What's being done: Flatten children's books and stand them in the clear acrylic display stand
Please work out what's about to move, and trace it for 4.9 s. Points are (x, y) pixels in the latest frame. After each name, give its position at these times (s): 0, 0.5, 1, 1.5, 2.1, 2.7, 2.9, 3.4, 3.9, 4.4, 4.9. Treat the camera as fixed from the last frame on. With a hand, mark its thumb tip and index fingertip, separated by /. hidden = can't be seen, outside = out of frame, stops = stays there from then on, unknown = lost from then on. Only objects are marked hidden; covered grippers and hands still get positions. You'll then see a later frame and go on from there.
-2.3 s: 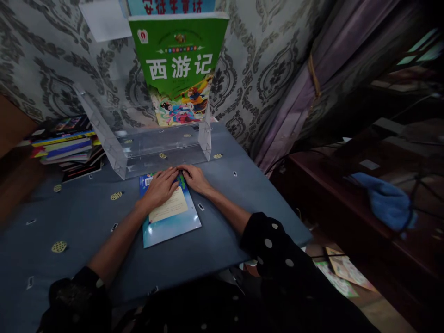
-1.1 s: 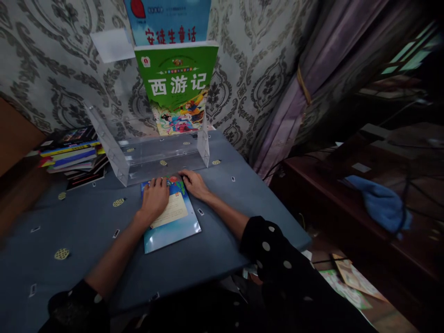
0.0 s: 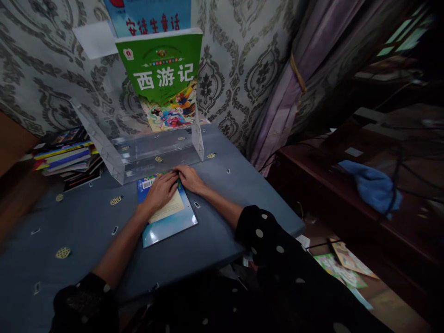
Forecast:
left hand: (177, 183)/(180, 177) (177, 186)/(181, 179) (178, 190)/(182, 183) (179, 196)/(185, 190) (183, 206)/(189, 199) (187, 217)/(194, 208) (188, 221)/(195, 212) (190, 227)/(196, 219) (194, 238)/(200, 227) (192, 246)/(196, 232) (184, 251)/(189, 235)
right hand: (180, 173)/(170, 171) (181, 178)/(170, 176) (183, 182)/(172, 179) (184, 187)/(174, 183) (189, 196)/(177, 192) (193, 203)/(181, 201) (194, 206)/(182, 203) (194, 212)/(183, 209) (198, 220)/(187, 218) (198, 224)/(185, 221) (187, 239)/(172, 235)

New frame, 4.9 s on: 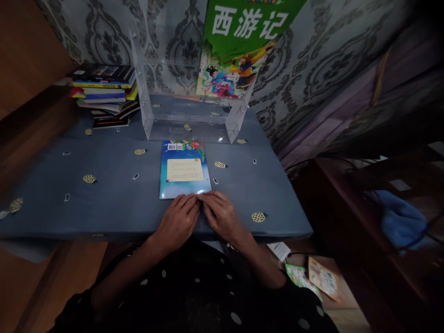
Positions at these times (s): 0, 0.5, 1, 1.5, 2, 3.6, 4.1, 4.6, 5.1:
blue children's book with cartoon carp cover: (185, 168) (185, 168) (185, 168) (185, 168) (187, 200) (184, 156) (180, 157) (179, 170) (178, 174)
left hand: (198, 212)/(204, 202) (176, 210)/(183, 203) (162, 209)/(169, 204) (160, 209)/(170, 203) (175, 238)/(179, 206) unknown
right hand: (204, 203)/(192, 195) (184, 203)/(170, 198) (162, 196)/(152, 193) (168, 155)/(162, 150) (165, 185)/(159, 175) (189, 174)/(180, 167) (190, 171)/(183, 170) (194, 177)/(198, 179) (193, 176)/(199, 178)

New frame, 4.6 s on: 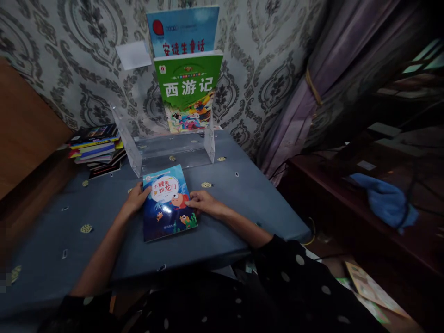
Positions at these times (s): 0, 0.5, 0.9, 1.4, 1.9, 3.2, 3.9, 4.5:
right hand: (180, 204)/(187, 205) (181, 204)/(188, 204) (186, 194)/(183, 190) (179, 186)/(175, 180) (184, 181)/(178, 176) (188, 177)/(180, 173) (190, 176)/(182, 170) (190, 179)/(183, 174)

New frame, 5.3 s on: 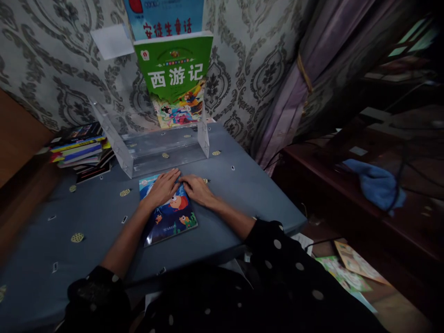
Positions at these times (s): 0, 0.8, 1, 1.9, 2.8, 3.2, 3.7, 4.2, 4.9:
left hand: (179, 184)/(181, 174) (179, 190)/(185, 182) (179, 193)/(186, 186) (184, 207)/(190, 198) (183, 206)/(187, 191) (180, 180)/(182, 173) (164, 181)/(166, 174) (146, 184)/(148, 179) (149, 184)/(151, 178)
right hand: (184, 185)/(176, 183) (185, 190)/(177, 189) (186, 193)/(177, 192) (191, 206)/(182, 204) (188, 222)/(179, 203) (188, 223)/(180, 204) (188, 221)/(181, 205) (178, 207)/(172, 197) (170, 179)/(167, 173)

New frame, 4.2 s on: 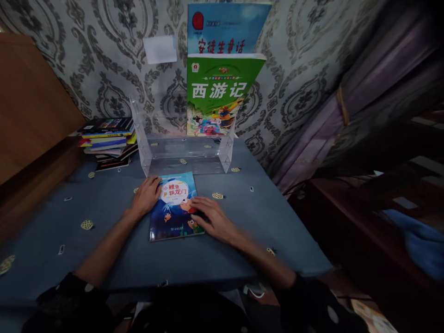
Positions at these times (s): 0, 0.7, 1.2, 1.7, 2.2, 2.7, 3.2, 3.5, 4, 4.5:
left hand: (160, 185)/(163, 180) (163, 185)/(166, 180) (162, 186)/(166, 181) (162, 186)/(168, 182) (183, 182)/(189, 178) (188, 182)/(196, 178) (188, 188)/(197, 183) (188, 188)/(196, 184) (187, 186)/(194, 181) (170, 181)/(172, 182)
right hand: (191, 217)/(186, 205) (184, 185)/(182, 178) (188, 186)/(188, 177) (187, 187)/(187, 178) (189, 193)/(187, 184) (190, 196)/(187, 187) (189, 200)/(187, 189) (184, 234)/(185, 199) (191, 239)/(187, 205) (191, 239)/(187, 206)

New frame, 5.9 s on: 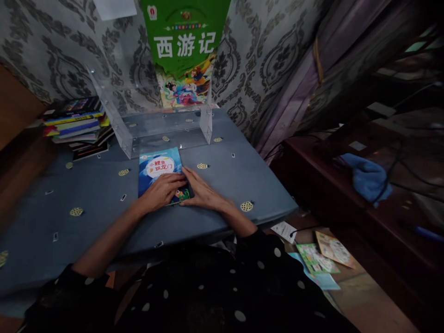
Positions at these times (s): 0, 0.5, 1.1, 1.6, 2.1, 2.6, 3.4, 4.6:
blue children's book with cartoon carp cover: (163, 177) (163, 177) (163, 177) (163, 177) (163, 177) (163, 177) (161, 181) (153, 171)
left hand: (178, 189)/(190, 185) (179, 204)/(193, 197) (161, 221)/(166, 205) (159, 221)/(163, 206) (160, 217)/(164, 204) (159, 183)/(157, 173) (148, 159)/(146, 154) (133, 150)/(146, 146)
right hand: (179, 205)/(180, 166) (181, 203)/(175, 178) (173, 206)/(167, 188) (140, 197)/(134, 190) (149, 168)/(143, 162) (160, 166)/(157, 161) (170, 181)/(171, 170) (168, 156)/(167, 136)

